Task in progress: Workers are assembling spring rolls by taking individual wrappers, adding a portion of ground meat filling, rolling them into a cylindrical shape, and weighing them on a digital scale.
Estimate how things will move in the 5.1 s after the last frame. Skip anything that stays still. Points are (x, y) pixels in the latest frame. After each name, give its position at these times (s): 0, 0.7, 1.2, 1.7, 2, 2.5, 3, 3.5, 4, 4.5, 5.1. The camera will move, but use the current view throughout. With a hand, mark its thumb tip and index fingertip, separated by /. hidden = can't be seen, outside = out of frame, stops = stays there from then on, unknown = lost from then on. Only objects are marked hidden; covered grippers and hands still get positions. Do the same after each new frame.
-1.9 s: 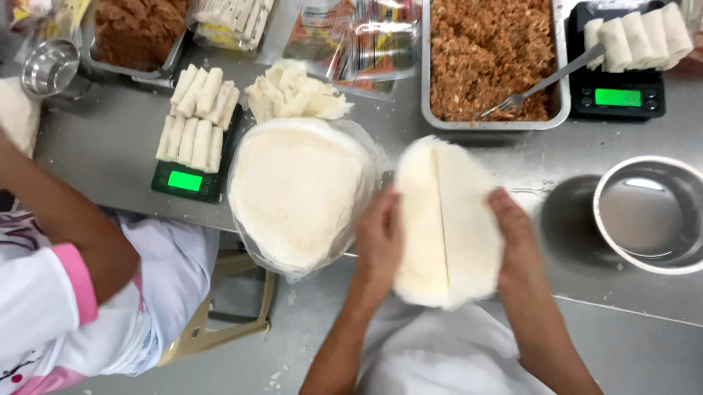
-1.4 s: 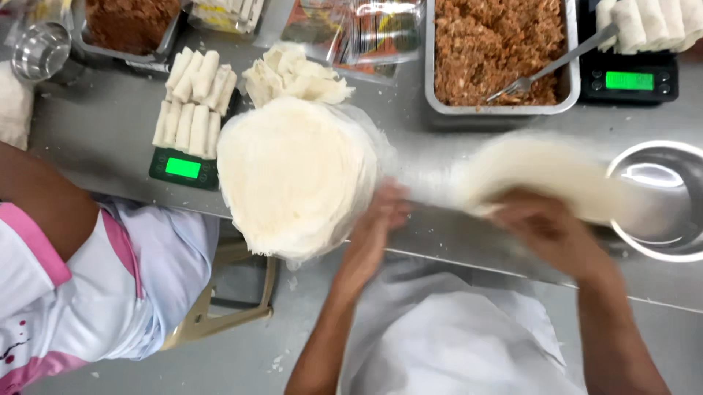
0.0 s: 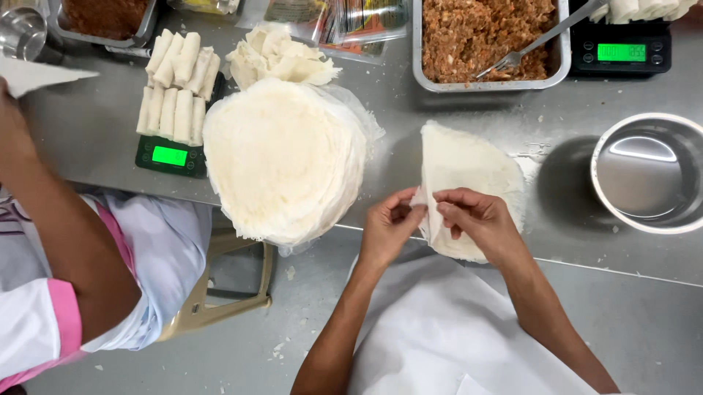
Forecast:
metal fork: (538, 44) (538, 44) (538, 44) (538, 44) (538, 44) (538, 44) (531, 57) (528, 58) (525, 131) (516, 151) (532, 154)
thin white spring roll wrapper: (472, 189) (487, 189) (486, 201) (486, 168) (461, 151) (442, 169) (432, 140) (452, 137) (449, 164) stops
thin white spring roll wrapper: hidden hidden hidden (362, 189) (272, 127) (280, 143) stops
left hand: (425, 209)/(420, 189) (442, 198)/(414, 160) (444, 191)/(451, 152) (301, 164)/(303, 141) (259, 161)/(229, 142) (411, 143)/(399, 170) (477, 195)/(457, 187) (514, 176)/(502, 157) (426, 205)/(406, 176) (438, 215)/(423, 200) (432, 228)/(423, 213)
right hand: (445, 207)/(440, 202) (492, 187)/(501, 187) (499, 193)/(502, 175) (544, 135)/(548, 136) (514, 134)/(512, 131) (509, 138)/(505, 135) (575, 48)/(571, 37) (559, 52)/(546, 51) (567, 144)/(558, 133) (562, 167)/(547, 155) (573, 171)/(567, 159)

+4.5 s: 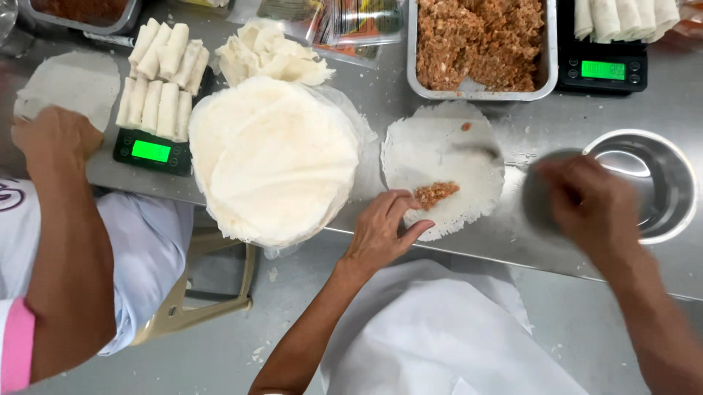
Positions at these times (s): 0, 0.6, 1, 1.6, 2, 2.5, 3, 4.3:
metal fork: (507, 160) (523, 164) (530, 151) (514, 188) (527, 137) (526, 154) (539, 143) (557, 73)
left hand: (432, 221)/(417, 206) (425, 234)/(417, 220) (441, 128)/(469, 121) (444, 123)/(471, 114) (436, 120)/(485, 86) (434, 119)/(479, 85) (432, 121)/(477, 86) (441, 184)/(451, 173)
right hand: (552, 178)/(538, 166) (563, 182)/(557, 170) (564, 168)/(558, 156) (555, 204)/(545, 191) (562, 159)/(550, 142) (563, 181)/(550, 166) (576, 166)/(563, 151) (594, 93)/(578, 79)

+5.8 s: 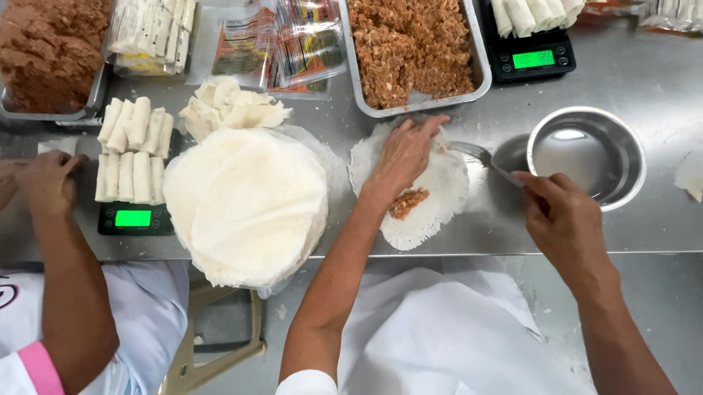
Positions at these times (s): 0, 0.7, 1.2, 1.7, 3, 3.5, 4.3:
metal fork: (498, 169) (496, 93) (471, 99) stops
thin white spring roll wrapper: (415, 187) (403, 181) (407, 165) (409, 164) (410, 203) (409, 204) (411, 194)
left hand: (415, 140)/(446, 115) (415, 239)/(412, 225) (401, 169)/(399, 174) (406, 192)/(406, 187) (432, 237)/(417, 215) (436, 247)/(415, 222) (413, 212)/(410, 201)
right hand: (531, 193)/(516, 173) (530, 115)/(513, 98) (454, 151)/(437, 147) (435, 192)/(436, 189) (588, 160)/(569, 147) (438, 159)/(404, 160) (425, 214)/(420, 205)

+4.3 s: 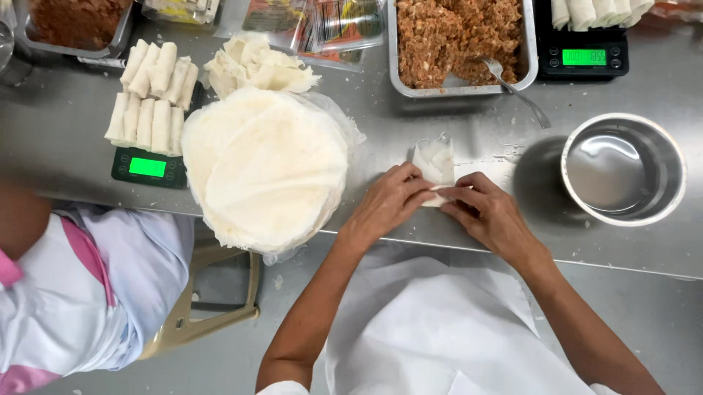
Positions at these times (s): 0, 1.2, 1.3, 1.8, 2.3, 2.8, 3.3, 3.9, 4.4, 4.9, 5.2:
thin white spring roll wrapper: (435, 181) (432, 160) (428, 156) (435, 149) (477, 156) outside stops
thin white spring roll wrapper: (263, 153) (263, 153) (263, 153) (263, 153) (263, 153) (273, 151) (438, 190) (449, 194) (456, 194) (456, 208) (441, 200)
left hand: (435, 200)/(432, 189) (427, 166)/(426, 152) (424, 163)/(423, 152) (429, 162)/(431, 133) (471, 178)/(472, 143) (321, 185)/(323, 168) (409, 204)/(412, 168) (396, 225)/(384, 192) (395, 193)/(384, 166) (417, 213)/(404, 180) (414, 206)/(421, 191)
right hand: (447, 204)/(443, 194) (443, 152)/(435, 146) (441, 156)/(434, 147) (440, 147)/(429, 140) (511, 153)/(505, 140) outside (479, 186)/(454, 181) (425, 244)/(435, 224) (429, 252)/(425, 249) (433, 209)/(434, 196) (448, 209)/(452, 185)

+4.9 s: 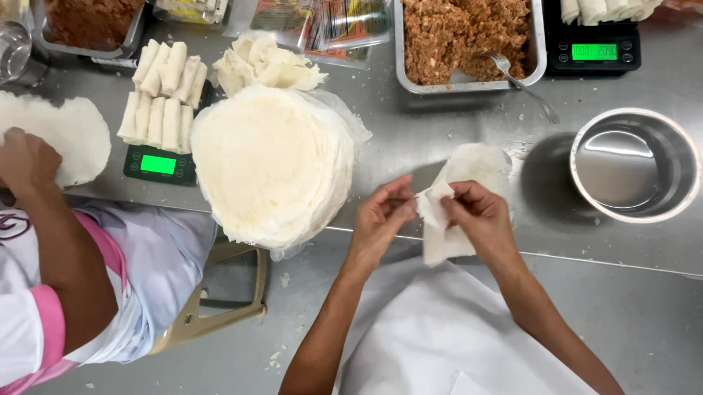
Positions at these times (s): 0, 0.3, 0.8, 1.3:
thin white spring roll wrapper: (461, 203) (446, 195) (442, 211) (429, 159)
left hand: (422, 208)/(409, 176) (419, 201)/(426, 185) (404, 180)/(417, 163) (245, 174)/(255, 156)
right hand: (438, 204)/(439, 191) (453, 204)/(457, 180) (442, 182)/(441, 168) (537, 118)/(538, 124)

